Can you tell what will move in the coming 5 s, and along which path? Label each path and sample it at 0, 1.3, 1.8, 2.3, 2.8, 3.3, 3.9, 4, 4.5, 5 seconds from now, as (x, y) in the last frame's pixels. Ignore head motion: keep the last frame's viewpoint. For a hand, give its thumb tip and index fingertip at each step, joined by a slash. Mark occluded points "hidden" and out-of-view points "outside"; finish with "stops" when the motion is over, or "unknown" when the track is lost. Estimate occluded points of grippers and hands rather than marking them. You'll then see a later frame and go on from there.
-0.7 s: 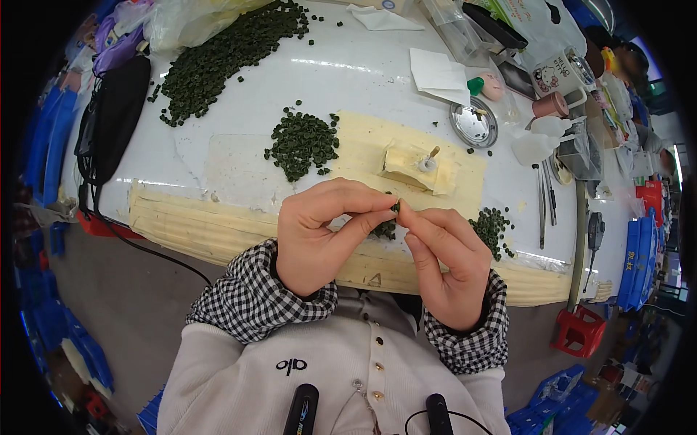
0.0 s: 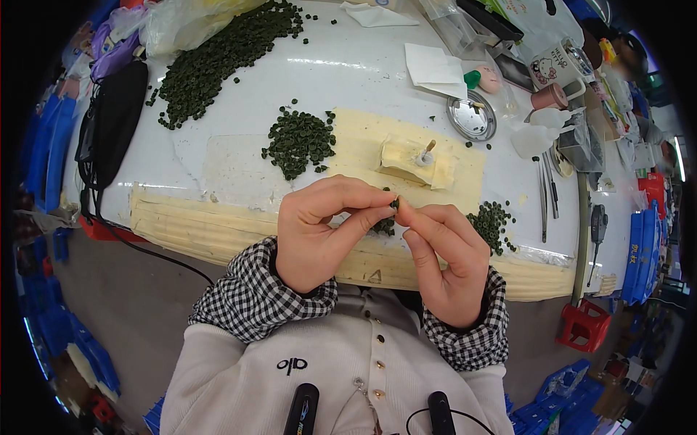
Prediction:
small dark green bead: hidden hidden (385, 221) (397, 217) stops
left hand: (380, 213)/(389, 198) (316, 159)/(319, 154) (369, 226)/(378, 212) (381, 228)/(390, 207) (381, 231)/(391, 211) (377, 227)/(388, 209) (375, 227)/(389, 216) (376, 227)/(391, 216) (378, 226)/(388, 207) (377, 224)/(388, 207)
right hand: (408, 234)/(403, 202) (433, 239)/(440, 237) (416, 240)/(414, 225) (407, 227)/(410, 216) (408, 223)/(409, 212) (405, 230)/(403, 209) (398, 244)/(398, 217) stops

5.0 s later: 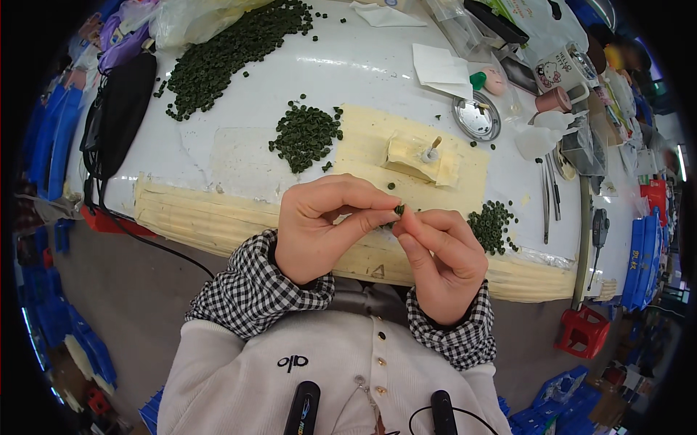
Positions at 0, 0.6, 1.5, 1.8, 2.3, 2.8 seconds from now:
needle tool with tan handle: (436, 142) (436, 142) (449, 186) (430, 189) (454, 170) (434, 143)
right hand: (400, 239)/(401, 211) (407, 234)/(409, 202) (458, 184)/(460, 173) (431, 186)/(431, 175) (463, 165)/(459, 159) (450, 166)/(455, 144)

